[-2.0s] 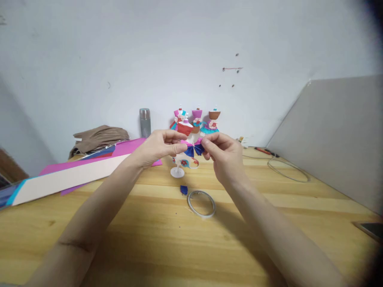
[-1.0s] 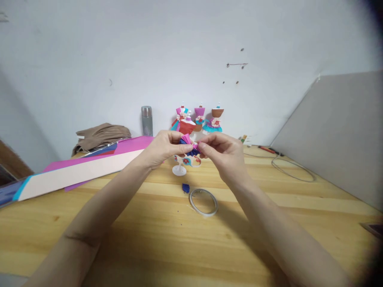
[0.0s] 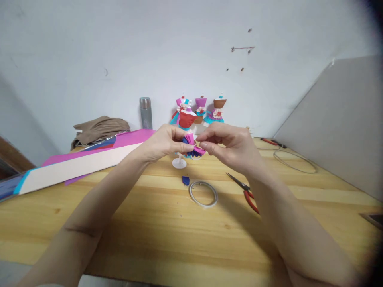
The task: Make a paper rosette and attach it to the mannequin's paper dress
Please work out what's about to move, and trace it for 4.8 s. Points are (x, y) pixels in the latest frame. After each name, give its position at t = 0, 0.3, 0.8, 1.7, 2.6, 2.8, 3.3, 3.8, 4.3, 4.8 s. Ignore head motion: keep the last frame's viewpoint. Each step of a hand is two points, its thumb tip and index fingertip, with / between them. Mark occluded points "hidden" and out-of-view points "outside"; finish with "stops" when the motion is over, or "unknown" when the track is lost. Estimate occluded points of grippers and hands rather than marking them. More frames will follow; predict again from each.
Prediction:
pink and blue paper rosette: (193, 146) (194, 147) (195, 147) (191, 139) (189, 132) (189, 131) (192, 133) (175, 123) (192, 147) (192, 148)
left hand: (199, 151)/(198, 151) (199, 152)/(198, 151) (199, 152)/(198, 151) (196, 144)/(195, 146) (196, 137)/(193, 140) (193, 130)/(191, 134) (194, 137)/(192, 139) (177, 123)/(178, 125) (196, 150)/(197, 151) (194, 151)/(193, 153)
right hand: (199, 143)/(200, 147) (202, 144)/(204, 152) (204, 144)/(207, 152) (201, 139)/(201, 150) (196, 143)/(190, 144) (205, 141)/(194, 137) (212, 133)/(206, 125) (216, 130)/(210, 127) (203, 145)/(199, 146) (201, 146)/(199, 146)

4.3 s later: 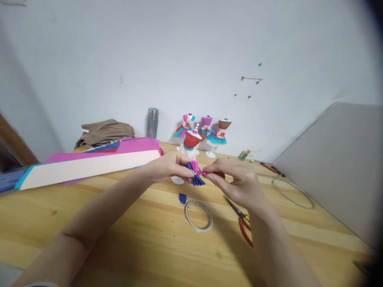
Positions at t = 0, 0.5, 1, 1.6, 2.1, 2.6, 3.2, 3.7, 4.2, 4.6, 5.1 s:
left hand: (199, 178)/(199, 177) (196, 176)/(195, 177) (196, 170)/(196, 171) (198, 183)/(198, 183) (195, 184)/(197, 183) (194, 176)/(196, 177) (194, 174)/(197, 173) (193, 173)/(196, 172) (194, 173)/(195, 173) (194, 173)/(193, 172) (193, 170)/(194, 170)
right hand: (206, 173)/(203, 174) (203, 173)/(201, 173) (203, 174)/(202, 173) (203, 168)/(204, 175) (202, 171)/(203, 178) (206, 169)/(205, 176) (208, 167)/(210, 173) (203, 165)/(205, 168) (199, 165)/(202, 170) (199, 166)/(205, 172) (205, 164)/(206, 164)

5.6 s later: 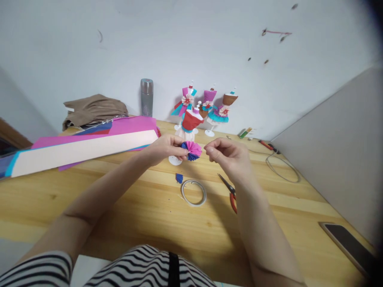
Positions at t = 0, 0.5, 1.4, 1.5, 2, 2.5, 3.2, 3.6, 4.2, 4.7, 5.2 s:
pink and blue paper rosette: (192, 151) (192, 154) (195, 148) (195, 148) (198, 143) (197, 142) (191, 147) (190, 150) (191, 149) (191, 149) (195, 146)
left hand: (190, 155)/(191, 155) (190, 158)/(190, 157) (187, 151)/(194, 148) (185, 149)/(194, 141) (194, 153)/(193, 155) (199, 153)/(193, 156) (193, 143)/(192, 139) (192, 145)/(192, 140) (193, 145)/(192, 139) (192, 137)/(192, 146) (194, 149)/(196, 146)
right hand: (202, 148)/(206, 153) (198, 150)/(204, 157) (193, 154)/(199, 158) (193, 153)/(200, 157) (197, 149)/(201, 154) (196, 147)/(199, 152) (192, 153)/(198, 156) (195, 148)/(200, 154) (201, 143)/(201, 151) (195, 144)/(198, 150) (198, 141)/(201, 147)

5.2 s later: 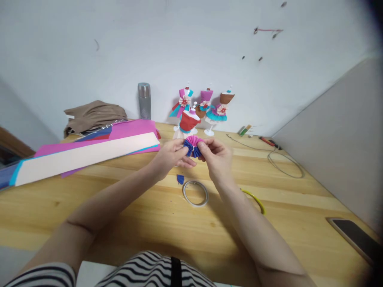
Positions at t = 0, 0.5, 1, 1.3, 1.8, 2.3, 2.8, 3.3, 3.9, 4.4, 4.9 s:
pink and blue paper rosette: (193, 147) (192, 148) (188, 143) (187, 150) (186, 150) (187, 160) (186, 165) (187, 165) (187, 155) (185, 155) (190, 146)
left hand: (193, 149)/(194, 146) (198, 155)/(196, 153) (190, 152)/(188, 149) (187, 160)/(186, 158) (185, 161)/(188, 159) (178, 166)/(184, 168) (179, 167)/(180, 172) (179, 165)/(182, 165) (180, 158)/(183, 156) (186, 149)/(183, 153) (185, 142)/(187, 136)
right hand: (197, 141)/(200, 147) (195, 144)/(197, 147) (191, 153)/(194, 133) (185, 160)/(186, 139) (190, 153)/(190, 141) (195, 152)/(194, 153) (189, 158)/(191, 160) (185, 160)/(188, 162) (194, 154)/(194, 151) (192, 153)/(193, 151) (197, 147)/(199, 146)

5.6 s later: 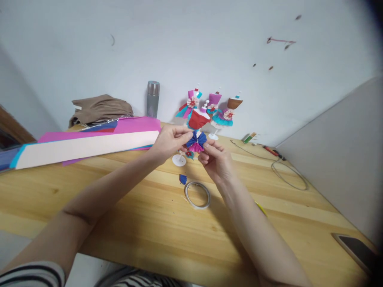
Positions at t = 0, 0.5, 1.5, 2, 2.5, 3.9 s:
pink and blue paper rosette: (196, 142) (188, 137) (196, 148) (199, 144) (178, 167) (151, 192)
left hand: (195, 137)/(198, 138) (189, 132)/(190, 135) (191, 136)/(191, 140) (179, 135)/(178, 140) (160, 119)/(160, 125) unknown
right hand: (202, 144)/(205, 146) (201, 142)/(201, 144) (196, 146)/(200, 150) (199, 144)/(202, 148) (176, 169)/(184, 173) (208, 169)/(213, 174)

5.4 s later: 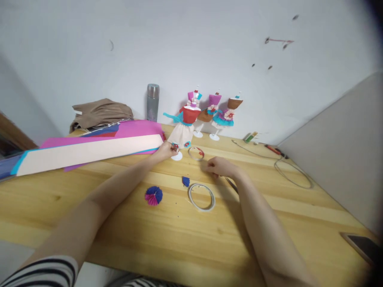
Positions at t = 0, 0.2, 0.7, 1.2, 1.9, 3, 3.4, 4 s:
white tape roll: (202, 197) (202, 197) (202, 197) (202, 196) (220, 181) (200, 170) (197, 165) (197, 173)
red and yellow handled scissors: (235, 188) (235, 188) (235, 188) (235, 188) (235, 188) (235, 188) (245, 200) (255, 202)
left hand: (181, 148)/(180, 145) (178, 156)/(178, 154) (173, 156)/(172, 157) (168, 144)/(163, 154) (190, 171)/(195, 176) (191, 164)/(192, 170) (189, 160)/(189, 164) (192, 165)/(191, 171)
right hand: (205, 169)/(211, 174) (207, 170)/(212, 174) (208, 171)/(212, 174) (204, 188)/(204, 186) (214, 179)/(222, 176) (216, 163)/(216, 163) (244, 204)/(245, 198) (257, 211)/(249, 198)

